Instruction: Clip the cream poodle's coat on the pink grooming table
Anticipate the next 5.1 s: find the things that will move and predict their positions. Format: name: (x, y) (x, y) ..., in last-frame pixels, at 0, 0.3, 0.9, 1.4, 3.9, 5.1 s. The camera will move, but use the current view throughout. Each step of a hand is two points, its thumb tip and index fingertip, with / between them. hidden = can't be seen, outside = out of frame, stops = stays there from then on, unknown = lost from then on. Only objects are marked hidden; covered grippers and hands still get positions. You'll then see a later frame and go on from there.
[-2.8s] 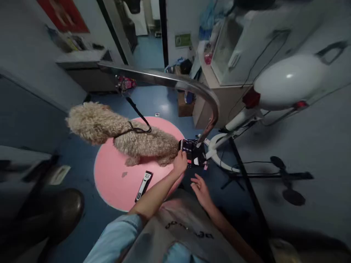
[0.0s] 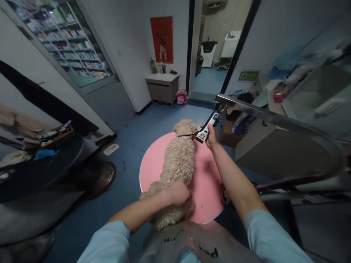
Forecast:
black and white electric hair clipper: (208, 126) (201, 123) (192, 128) (192, 128) (195, 123) (198, 119)
cream poodle: (178, 167) (178, 163) (177, 160) (178, 159) (184, 168) (182, 168)
left hand: (185, 198)/(182, 199) (191, 195)/(187, 194) (193, 184)/(189, 186) (192, 177)/(191, 179) (178, 163)/(180, 163) (189, 151)/(190, 149)
right hand: (205, 122)/(202, 126) (197, 121)/(199, 124) (188, 129)/(189, 132) (188, 129)/(189, 131) (190, 122)/(195, 127) (194, 118)/(197, 118)

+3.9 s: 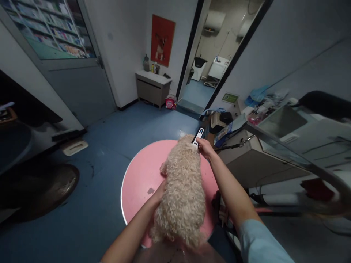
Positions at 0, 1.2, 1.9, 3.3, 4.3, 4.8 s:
black and white electric hair clipper: (197, 138) (200, 134) (191, 134) (195, 143) (198, 152) (197, 147)
left hand: (177, 181)/(178, 180) (195, 170)/(194, 167) (191, 171)/(191, 172) (183, 180)/(180, 172) (174, 173)/(176, 169) (170, 173)/(174, 172)
right hand: (194, 136)/(197, 142) (197, 132)/(199, 132) (186, 134)/(189, 134) (194, 140)/(196, 140) (198, 155)/(197, 151) (196, 146)/(198, 145)

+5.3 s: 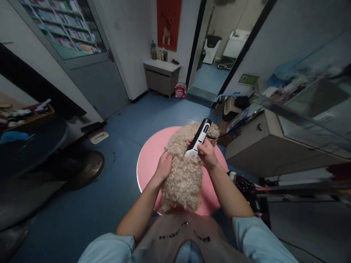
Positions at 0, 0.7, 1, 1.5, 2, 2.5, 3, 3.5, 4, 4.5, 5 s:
black and white electric hair clipper: (199, 138) (182, 127) (188, 116) (171, 129) (178, 132) (198, 126) (194, 139) (197, 129) (188, 148) (205, 156) (184, 172)
cream poodle: (184, 169) (187, 167) (186, 166) (186, 169) (184, 168) (184, 167) (184, 167) (184, 166) (181, 167) (183, 163) (182, 159)
left hand: (173, 151)/(179, 151) (178, 164)/(178, 157) (181, 167)/(177, 156) (181, 171)/(177, 159) (172, 173)/(174, 164) (171, 172)/(176, 170) unknown
right hand: (198, 144)/(197, 138) (179, 132)/(181, 130) (183, 120)/(186, 118) (169, 136)/(171, 130) (174, 137)/(177, 134) (196, 130)/(198, 125) (192, 146)/(192, 137) (194, 133)/(197, 128) (183, 162)/(184, 148) (193, 171)/(195, 152) (178, 193)/(179, 173)

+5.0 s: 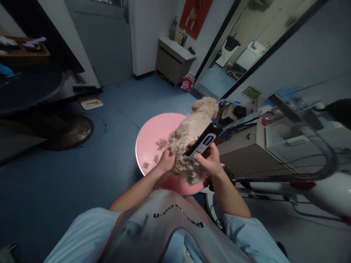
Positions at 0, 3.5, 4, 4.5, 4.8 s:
black and white electric hair clipper: (203, 143) (218, 140) (214, 141) (217, 134) (229, 146)
cream poodle: (190, 139) (190, 145) (184, 144) (185, 146) (187, 142)
left hand: (175, 150)/(180, 149) (157, 164)/(159, 164) (188, 183)/(186, 177) (185, 177)/(182, 179) (183, 177)/(177, 179)
right hand: (194, 158)/(197, 143) (202, 148)/(210, 135) (210, 153)/(211, 138) (216, 139)/(213, 128) (220, 154)/(221, 140)

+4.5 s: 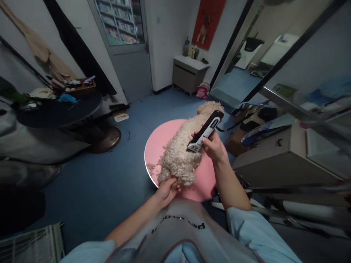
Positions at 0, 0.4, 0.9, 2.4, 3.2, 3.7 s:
black and white electric hair clipper: (205, 131) (214, 143) (205, 152) (228, 117) (216, 130) (214, 137)
cream poodle: (184, 148) (186, 143) (189, 142) (185, 146) (177, 147) (176, 149)
left hand: (179, 177)/(176, 178) (176, 176)/(172, 179) (174, 175)/(171, 179) (158, 143)/(158, 144) (203, 123)/(200, 119) (204, 126)/(198, 120)
right hand: (202, 137)/(202, 127) (203, 151)/(207, 138) (190, 162)/(194, 150) (226, 117)/(229, 116) (217, 130)/(213, 127) (215, 138)/(212, 134)

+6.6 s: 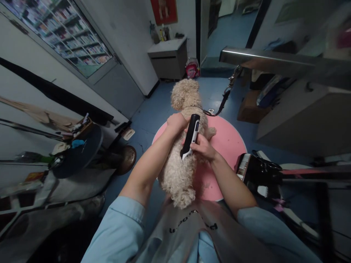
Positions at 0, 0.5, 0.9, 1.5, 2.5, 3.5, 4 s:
black and white electric hair clipper: (191, 136) (191, 137) (198, 128) (203, 145) (193, 167) (186, 98) (184, 97)
cream poodle: (181, 150) (180, 149) (182, 148) (178, 147) (179, 143) (171, 146) (178, 144)
left hand: (191, 118)/(181, 120) (183, 131)/(176, 132) (182, 128)/(176, 130) (180, 144)/(173, 137) (176, 139)/(172, 139) (167, 170)/(175, 158) (169, 173)/(175, 152)
right hand: (191, 146)/(185, 132) (188, 145)/(185, 132) (192, 137)/(194, 124) (193, 156)/(196, 138) (186, 181)/(184, 163) (180, 99)/(187, 96) (180, 103)/(183, 100)

